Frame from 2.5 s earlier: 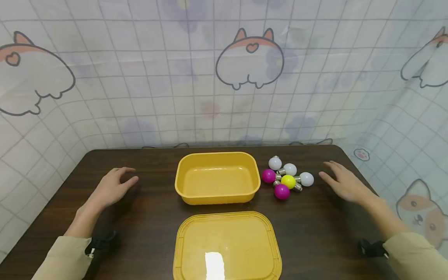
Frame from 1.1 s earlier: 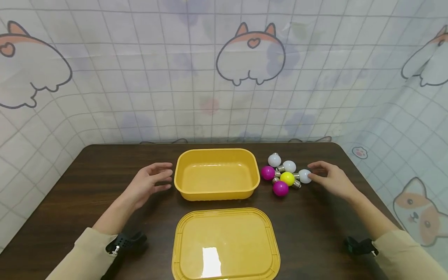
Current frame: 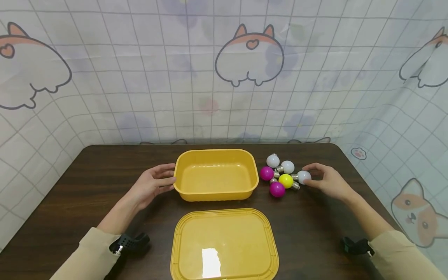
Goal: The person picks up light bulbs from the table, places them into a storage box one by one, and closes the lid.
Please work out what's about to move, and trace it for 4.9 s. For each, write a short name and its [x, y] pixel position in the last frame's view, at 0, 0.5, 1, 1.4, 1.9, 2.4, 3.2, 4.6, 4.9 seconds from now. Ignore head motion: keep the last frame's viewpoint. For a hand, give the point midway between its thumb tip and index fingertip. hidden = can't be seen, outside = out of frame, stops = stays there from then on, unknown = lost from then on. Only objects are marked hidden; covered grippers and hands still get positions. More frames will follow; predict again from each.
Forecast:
white light bulb: [303, 177] [305, 178] [310, 176] [310, 170] [305, 166] [294, 160] [270, 156] [237, 155] [230, 157]
right hand: [298, 174] [300, 175] [305, 172] [305, 167] [301, 163] [291, 158] [269, 153] [236, 154] [230, 155]

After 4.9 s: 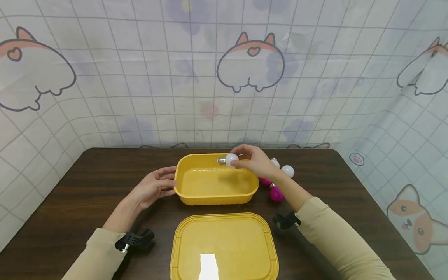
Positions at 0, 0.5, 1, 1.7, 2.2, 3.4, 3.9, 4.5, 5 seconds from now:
white light bulb: [230, 160] [221, 164] [216, 166] [208, 167] [203, 169] [199, 173] [198, 173] [200, 169] [200, 169]
right hand: [230, 158] [222, 162] [217, 164] [209, 165] [204, 166] [199, 170] [202, 168] [209, 164] [219, 158]

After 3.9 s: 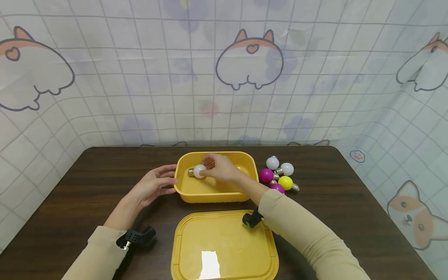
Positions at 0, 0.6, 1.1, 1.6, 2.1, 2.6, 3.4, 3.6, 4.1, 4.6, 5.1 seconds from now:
right hand: [201, 167] [209, 162] [218, 156] [228, 152] [239, 151] [251, 151] [271, 156] [274, 158] [283, 162] [290, 161] [291, 162]

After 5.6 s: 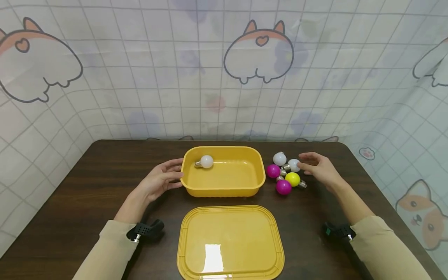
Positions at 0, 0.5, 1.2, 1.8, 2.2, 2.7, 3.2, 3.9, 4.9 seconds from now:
white light bulb: [293, 166] [293, 166] [294, 167] [299, 168] [302, 169] [304, 167] [303, 163] [293, 154] [268, 152]
right hand: [294, 158] [292, 160] [290, 163] [294, 164] [297, 164] [299, 163] [299, 158] [289, 151] [266, 147]

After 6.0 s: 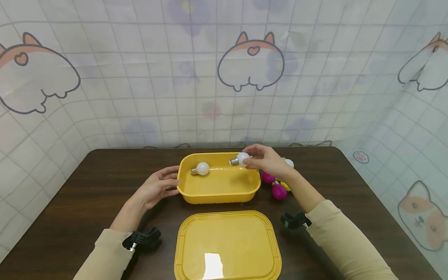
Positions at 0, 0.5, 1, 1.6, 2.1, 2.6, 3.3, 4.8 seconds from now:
white light bulb: [242, 159] [235, 162] [230, 163] [221, 166] [215, 169] [212, 174] [207, 183] [202, 190]
right hand: [242, 157] [235, 159] [230, 160] [221, 164] [216, 166] [213, 172] [208, 180] [216, 171]

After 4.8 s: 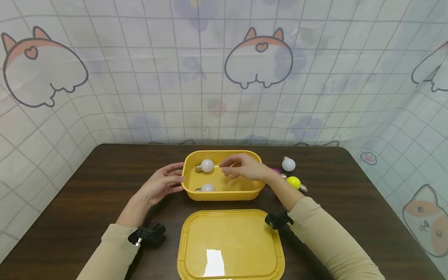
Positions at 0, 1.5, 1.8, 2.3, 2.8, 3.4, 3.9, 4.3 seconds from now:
right hand: [221, 168] [262, 156] [270, 159] [285, 164] [295, 169] [293, 179] stops

